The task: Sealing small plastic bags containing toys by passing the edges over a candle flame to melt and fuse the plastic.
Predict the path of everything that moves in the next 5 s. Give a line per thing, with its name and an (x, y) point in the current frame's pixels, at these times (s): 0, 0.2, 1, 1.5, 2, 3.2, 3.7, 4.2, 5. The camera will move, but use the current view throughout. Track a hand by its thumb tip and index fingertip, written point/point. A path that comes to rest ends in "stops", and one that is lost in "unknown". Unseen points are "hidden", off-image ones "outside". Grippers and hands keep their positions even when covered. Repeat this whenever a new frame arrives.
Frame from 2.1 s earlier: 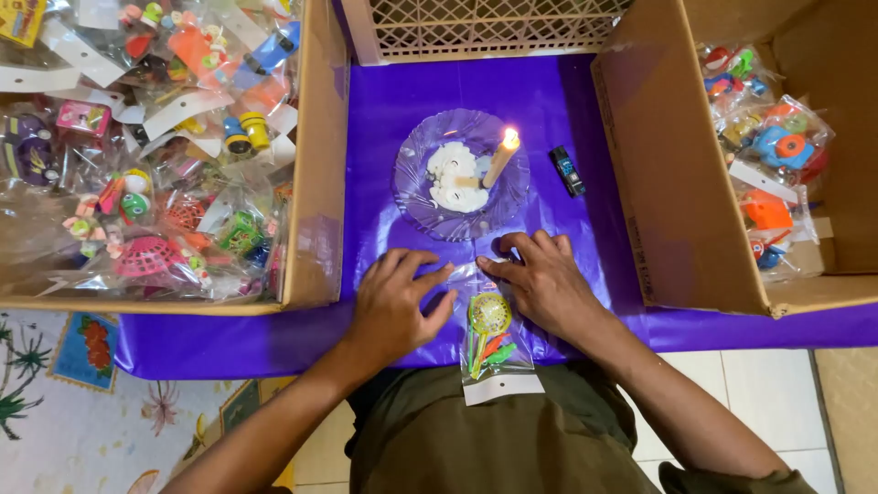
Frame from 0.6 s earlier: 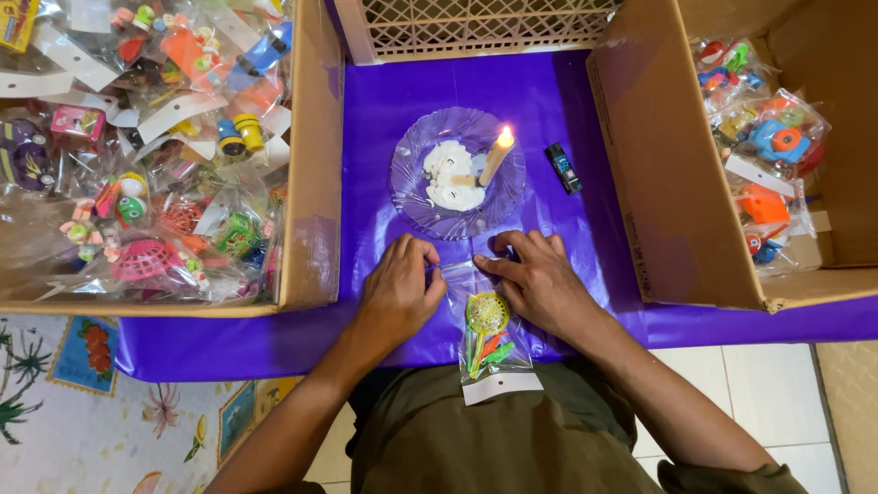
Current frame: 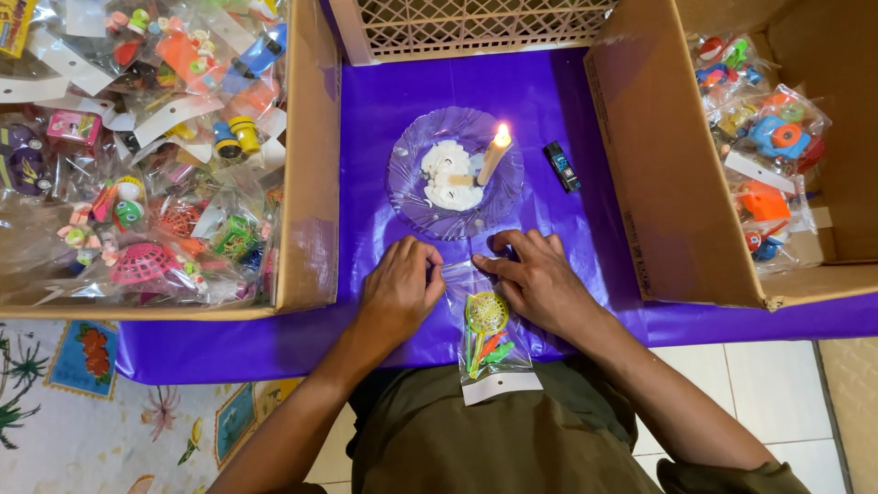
left hand: (437, 268)/(432, 265) (442, 270)/(433, 265) (451, 265)/(445, 261) (457, 264)/(449, 254) (436, 256)/(436, 256) (466, 264)/(465, 261) (464, 266)/(462, 264) (457, 259)/(460, 259) (456, 271)/(459, 269)
right hand: (502, 279)/(479, 266) (501, 279)/(478, 266) (489, 270)/(483, 262) (487, 266)/(483, 260) (489, 265)/(488, 262) (494, 264)/(487, 250) (492, 264)/(488, 263) (495, 258)/(489, 255) (502, 263)/(490, 259)

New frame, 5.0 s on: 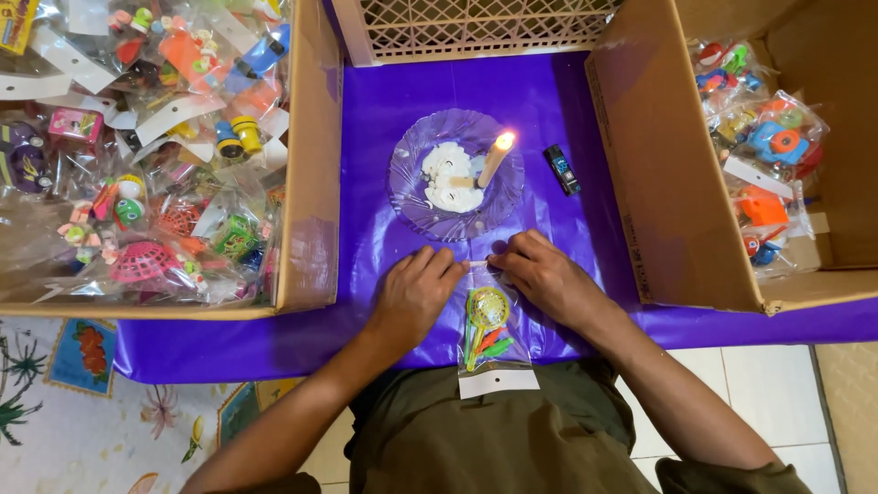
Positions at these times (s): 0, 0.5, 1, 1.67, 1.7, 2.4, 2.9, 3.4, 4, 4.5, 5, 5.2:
left hand: (456, 272)/(459, 271) (456, 284)/(461, 278) (448, 291)/(468, 273) (443, 295)/(474, 265) (443, 297)/(475, 265) (431, 301)/(454, 263) (470, 288)/(494, 268) (450, 284)/(470, 268) (420, 283)/(440, 260) (461, 296)/(472, 266) stops
right hand: (502, 265)/(490, 261) (502, 274)/(493, 267) (502, 271)/(483, 264) (523, 274)/(500, 267) (527, 273)/(501, 268) (543, 275)/(506, 267) (535, 274)/(506, 270) (535, 275)/(507, 269) (533, 275)/(506, 269) (534, 271)/(507, 267) (516, 271)/(480, 267) (514, 272)/(483, 267)

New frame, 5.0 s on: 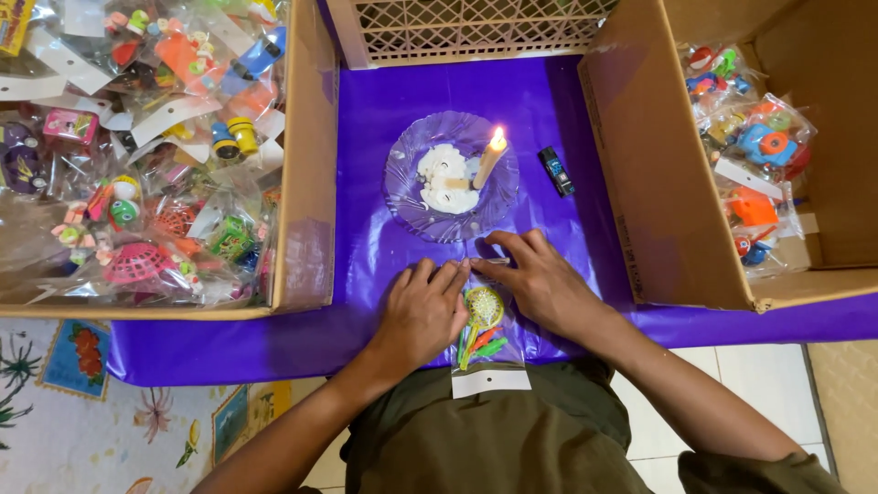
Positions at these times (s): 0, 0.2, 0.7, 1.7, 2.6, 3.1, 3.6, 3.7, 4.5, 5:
clear plastic toy bag with yellow scoop net and white header: (486, 327) (486, 325) (488, 325) (488, 326) (489, 326) (489, 326) (486, 327) (485, 320) (480, 288) (483, 274)
left hand: (458, 298)/(466, 269) (457, 297)/(466, 268) (455, 297)/(467, 266) (434, 296)/(449, 269) (465, 262)/(457, 256) (466, 265)/(455, 264) (484, 273)/(479, 266) (485, 269)/(481, 266) (475, 253)/(475, 237) (447, 240)/(455, 239)
right hand: (512, 271)/(476, 267) (510, 271)/(479, 267) (527, 266)/(495, 265) (536, 264)/(504, 266) (533, 277)/(504, 260) (501, 265)/(496, 251) (495, 276)/(501, 274) (498, 272)/(499, 268) (508, 255)/(508, 256) (513, 238)/(512, 240)

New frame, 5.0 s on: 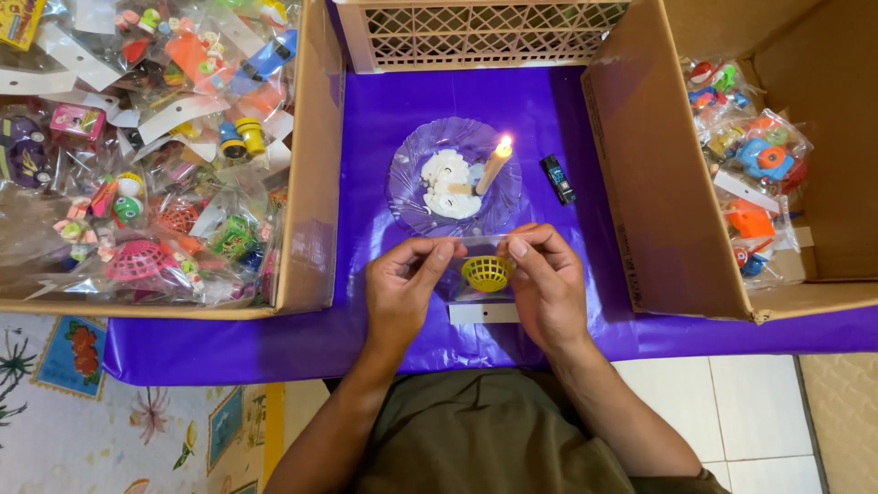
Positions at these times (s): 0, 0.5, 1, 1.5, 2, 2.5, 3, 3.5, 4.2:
clear plastic toy bag with yellow scoop net and white header: (484, 280) (478, 266) (483, 256) (483, 236) (480, 227) (464, 224) (462, 219) (466, 214) (484, 209)
left hand: (450, 246)/(457, 245) (442, 228)/(442, 225) (446, 219)/(441, 215) (440, 195)/(438, 191) (435, 185)/(437, 179) (416, 176)/(418, 189) (416, 167)/(413, 178) (417, 165)/(416, 182) (440, 155)/(439, 172)
right hand: (515, 245)/(513, 246) (512, 229)/(510, 236) (510, 209)/(512, 218) (508, 180)/(514, 189) (508, 178)/(510, 183) (494, 173)/(496, 182) (497, 161)/(498, 173) (497, 158)/(496, 171) (518, 150)/(508, 166)

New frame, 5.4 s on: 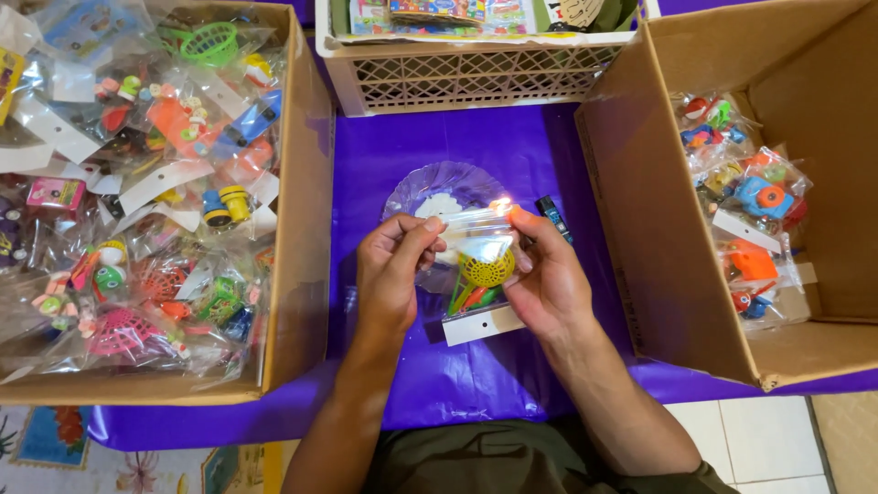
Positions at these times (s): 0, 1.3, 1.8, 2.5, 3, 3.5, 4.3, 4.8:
clear plastic toy bag with yellow scoop net and white header: (483, 272) (474, 274) (500, 269) (533, 266) (510, 265) (548, 269) (538, 268) (520, 275)
left hand: (435, 222)/(435, 234) (419, 228)/(422, 236) (456, 218)/(456, 229) (496, 211)/(494, 222) (472, 209)/(471, 221) (518, 212)/(510, 219) (509, 212)/(500, 216) (485, 222)/(478, 222)
right hand: (516, 210)/(514, 234) (500, 219)/(502, 236) (533, 211)/(533, 227) (572, 208)/(570, 224) (546, 207)/(544, 221) (591, 216)/(579, 221) (585, 217)/(574, 224) (561, 224)/(554, 233)

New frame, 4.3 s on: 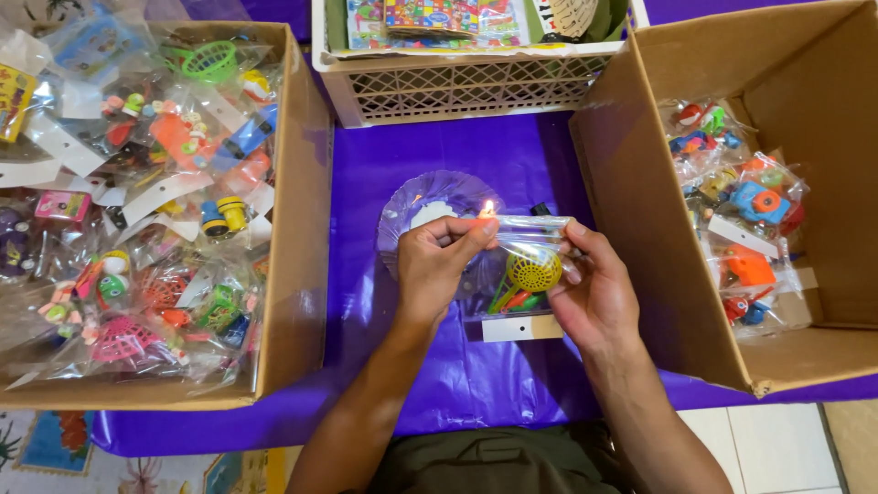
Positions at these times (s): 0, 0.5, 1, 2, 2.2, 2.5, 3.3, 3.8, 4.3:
clear plastic toy bag with yellow scoop net and white header: (528, 276) (510, 283) (497, 302) (495, 327) (481, 313) (482, 320) (485, 332) (485, 332) (495, 328)
left hand: (497, 221)/(489, 225) (474, 231)/(468, 231) (470, 280)/(469, 260) (475, 302)/(478, 293) (473, 298)/(476, 294) (470, 306)/(471, 289) (489, 327)/(473, 286) (483, 317)/(476, 297) (472, 309)/(466, 300)
right hand: (574, 225)/(564, 232) (551, 232)/(543, 241) (542, 267)/(539, 280) (530, 302)/(525, 301) (533, 325)/(535, 245) (504, 298)/(505, 291) (492, 320)/(495, 311) (492, 321)/(495, 312) (514, 314)/(517, 307)

